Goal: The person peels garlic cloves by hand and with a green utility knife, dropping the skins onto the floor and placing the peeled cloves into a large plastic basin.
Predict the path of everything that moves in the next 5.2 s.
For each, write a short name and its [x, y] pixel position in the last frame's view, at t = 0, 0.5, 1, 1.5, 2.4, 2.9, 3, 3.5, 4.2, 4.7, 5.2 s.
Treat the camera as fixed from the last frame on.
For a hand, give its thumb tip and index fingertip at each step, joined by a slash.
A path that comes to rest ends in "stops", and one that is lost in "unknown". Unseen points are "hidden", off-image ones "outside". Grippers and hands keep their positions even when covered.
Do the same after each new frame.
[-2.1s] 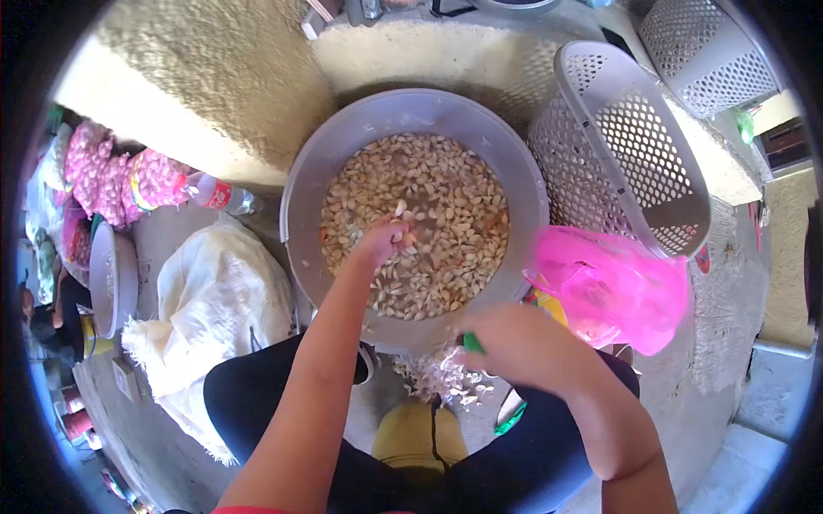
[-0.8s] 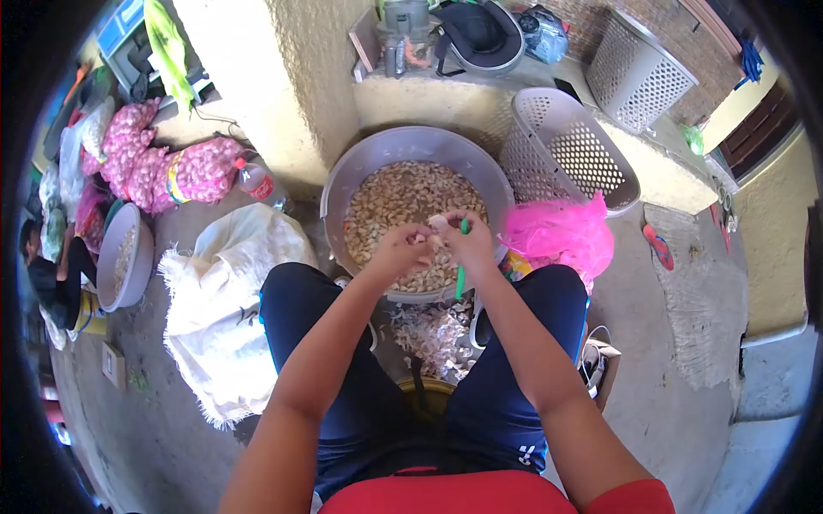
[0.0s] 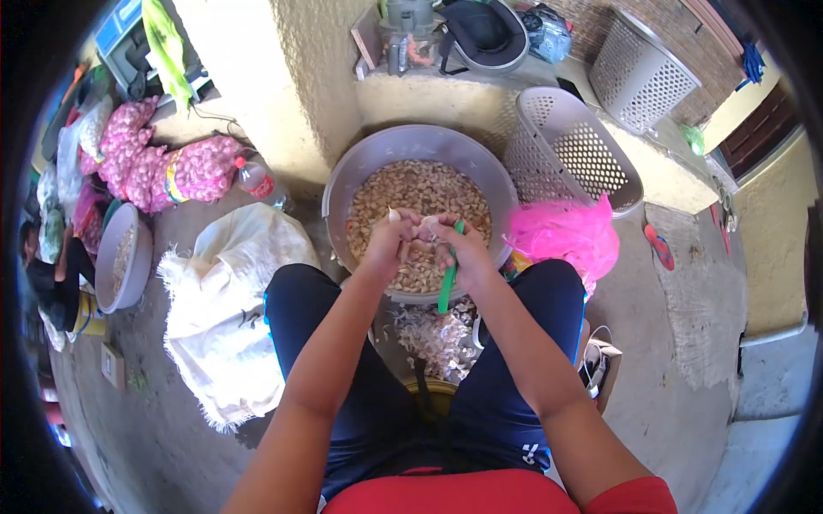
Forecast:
green utility knife: [450, 270] [457, 274] [458, 276] [455, 251] [463, 273] [462, 275] [462, 275] [461, 277] [475, 277] [476, 283] [464, 280]
handful of garlic cloves: [405, 234] [420, 260] [414, 263] [417, 264] [413, 240] [415, 243] [415, 244] [413, 240] [417, 246] [420, 250] [407, 241]
left hand: [409, 234]/[417, 221] [429, 254]/[437, 247] [413, 235]/[428, 246] [418, 232]/[429, 244] [432, 237]/[432, 231] [426, 241]/[425, 234] [426, 243]/[424, 236] [427, 234]/[427, 239] [436, 249]/[434, 242] [436, 254]/[433, 248] [425, 233]/[426, 239]
right hand: [436, 224]/[434, 222] [430, 239]/[433, 234] [438, 236]/[436, 231] [436, 246]/[435, 240] [445, 233]/[441, 232] [445, 237]/[442, 234] [444, 239]/[441, 235] [447, 237]/[438, 233] [450, 232]/[450, 248] [444, 239]/[449, 260] [433, 250]/[438, 251]

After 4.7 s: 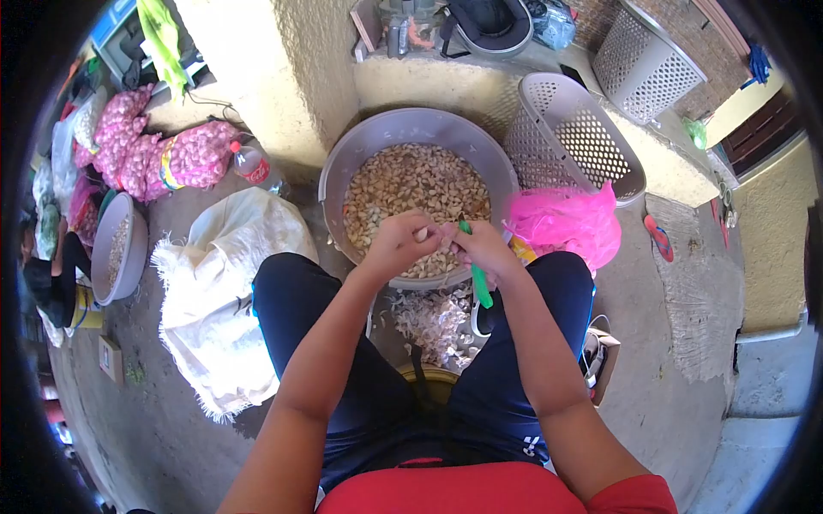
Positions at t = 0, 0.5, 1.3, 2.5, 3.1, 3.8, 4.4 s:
green utility knife: [477, 270] [465, 266] [473, 265] [468, 267] [460, 266] [464, 231] [466, 256]
left hand: [436, 239]/[433, 233] [425, 218]/[426, 224] [435, 227]/[434, 222] [428, 221]/[433, 228] [423, 214]/[428, 222] [429, 216]/[430, 224] [428, 219]/[428, 228]
right hand: [445, 224]/[450, 245] [433, 235]/[438, 236] [437, 235]/[446, 233] [441, 229]/[440, 226] [440, 228]/[437, 221] [450, 229]/[451, 215] [441, 227]/[441, 223]

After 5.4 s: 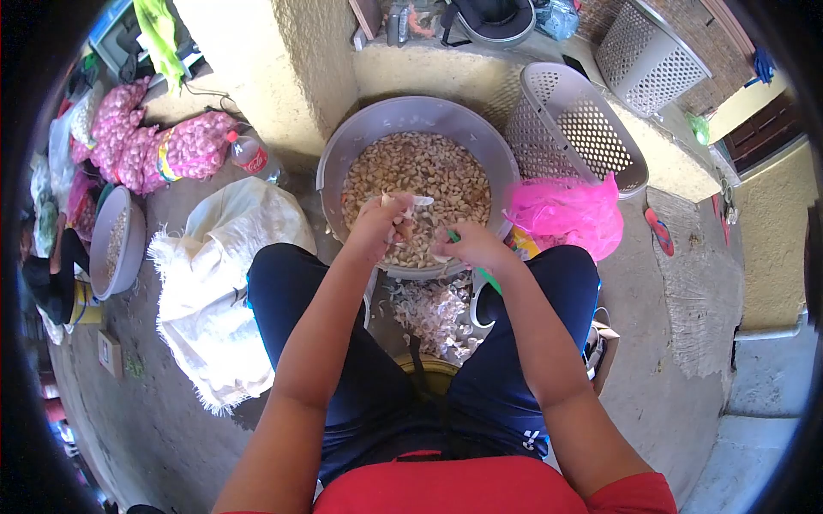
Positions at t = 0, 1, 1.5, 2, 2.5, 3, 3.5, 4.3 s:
green utility knife: [476, 261] [474, 241] [467, 255] [456, 249] [436, 231] [458, 257] [466, 243] [461, 217]
handful of garlic cloves: [396, 218] [403, 222] [403, 226] [407, 224] [411, 239] [409, 229] stops
left hand: [408, 195]/[412, 203] [408, 193]/[423, 203] [399, 187]/[420, 198] [397, 189]/[416, 199] [407, 207]/[417, 213] [401, 195]/[403, 210] [410, 195]/[419, 202] [422, 197]/[430, 203]
right hand: [437, 246]/[439, 243] [441, 229]/[444, 221] [428, 229]/[429, 229] [425, 221]/[434, 215] [413, 229]/[417, 218] [424, 225]/[427, 217] [447, 199]/[447, 196] [441, 211]/[447, 207]

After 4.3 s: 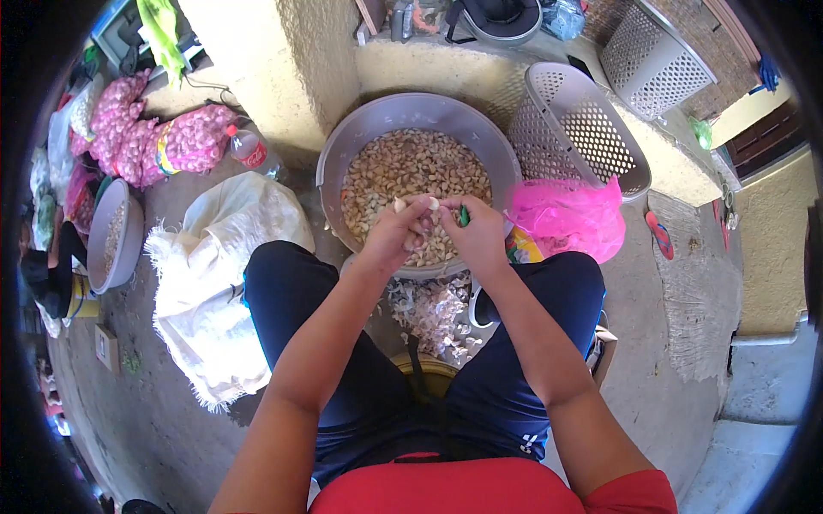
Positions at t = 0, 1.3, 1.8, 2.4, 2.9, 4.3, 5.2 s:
green utility knife: [464, 218] [509, 236] [541, 215] [476, 212] [473, 212] [456, 264] [479, 249]
handful of garlic cloves: [414, 230] [413, 225] [411, 223] [422, 238] [422, 238] [414, 225] [413, 209]
garlic clove: [433, 204] [472, 195] [540, 153] hidden hidden hidden hidden
left hand: [424, 197]/[432, 203] [415, 195]/[431, 202] [413, 191]/[419, 211] [425, 197]/[443, 214] [429, 200]/[445, 218] [411, 194]/[426, 206] [436, 207]/[436, 208]
right hand: [443, 212]/[450, 207] [477, 198]/[478, 199] [543, 169]/[542, 168] [452, 217]/[454, 207] [452, 213]/[454, 208] [424, 224]/[423, 224] [455, 204]/[448, 201]

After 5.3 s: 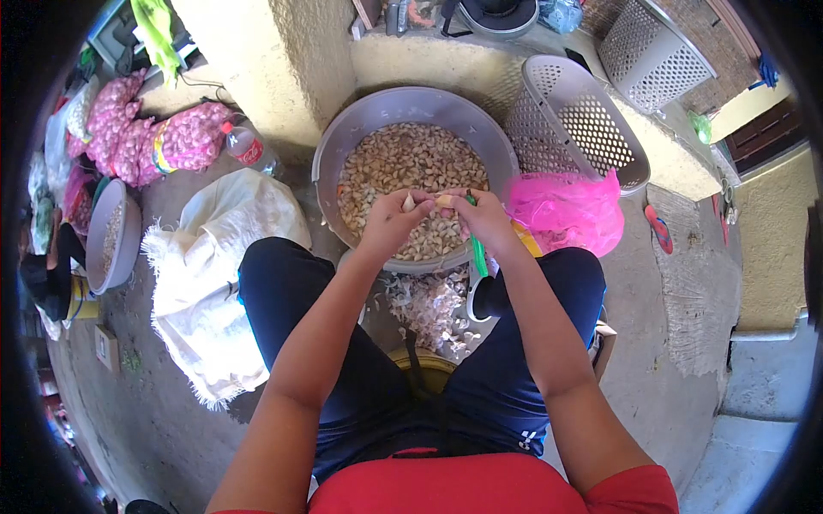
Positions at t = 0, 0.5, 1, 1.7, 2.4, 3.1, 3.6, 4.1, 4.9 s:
green utility knife: [477, 242] [471, 249] [460, 251] [464, 249] [468, 245] [469, 244] [464, 249] [471, 238] [475, 240]
garlic clove: [444, 200] [438, 206] [439, 199] [440, 201] [438, 203] [440, 200] [440, 201] [466, 181] [452, 194]
left hand: [431, 204]/[430, 203] [427, 208]/[423, 208] [426, 197]/[425, 203] [434, 202]/[429, 206] [429, 203]/[425, 206] [423, 194]/[420, 193] [422, 199]/[417, 196] [426, 217]/[421, 216] [455, 297]/[451, 288]
right hand: [450, 199]/[441, 198] [445, 202]/[439, 208] [447, 198]/[434, 194] [450, 197]/[440, 201] [435, 213]/[431, 205] [449, 203]/[439, 200] [452, 198]/[435, 204] [475, 178]/[457, 179] [453, 194]/[448, 195]

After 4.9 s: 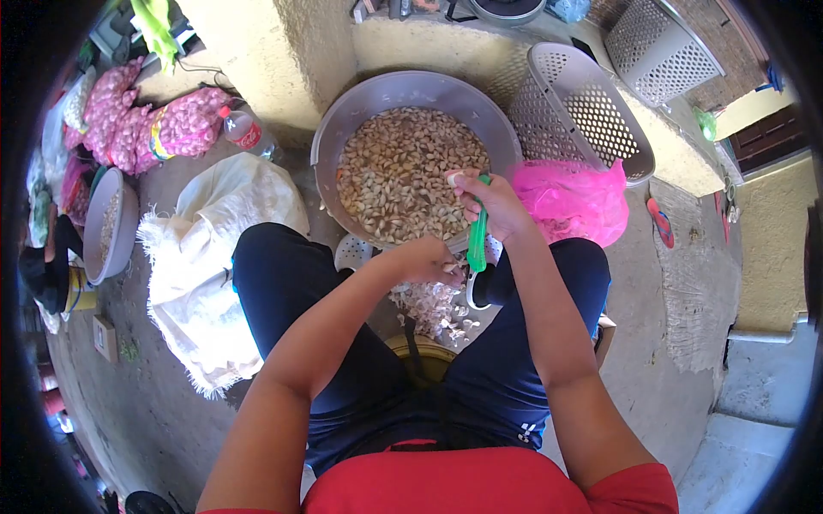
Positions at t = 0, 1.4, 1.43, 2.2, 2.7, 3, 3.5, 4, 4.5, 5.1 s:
green utility knife: [478, 226] [481, 227] [482, 227] [461, 202] [478, 232] [479, 236] [481, 237] [482, 238] [475, 235] [469, 235]
garlic clove: [455, 179] [453, 183] [453, 184] [439, 196] [436, 197] [435, 198] [441, 198] [439, 198] [443, 195] [455, 181]
left hand: [456, 285]/[452, 276] [424, 183]/[428, 198] [423, 180]/[428, 195] [433, 202]/[427, 197] [428, 200]/[424, 199] [431, 201]/[425, 202] [433, 193]/[431, 200] [434, 196]/[430, 200] [428, 190]/[425, 197] [426, 184]/[429, 192]
right hand: [457, 178]/[452, 179] [451, 185]/[451, 190] [449, 186]/[449, 191] [438, 210]/[445, 203] [436, 212]/[442, 203] [435, 213]/[442, 212] [440, 205]/[439, 210] [442, 207]/[442, 214] [445, 194]/[437, 198] [464, 176]/[445, 178]

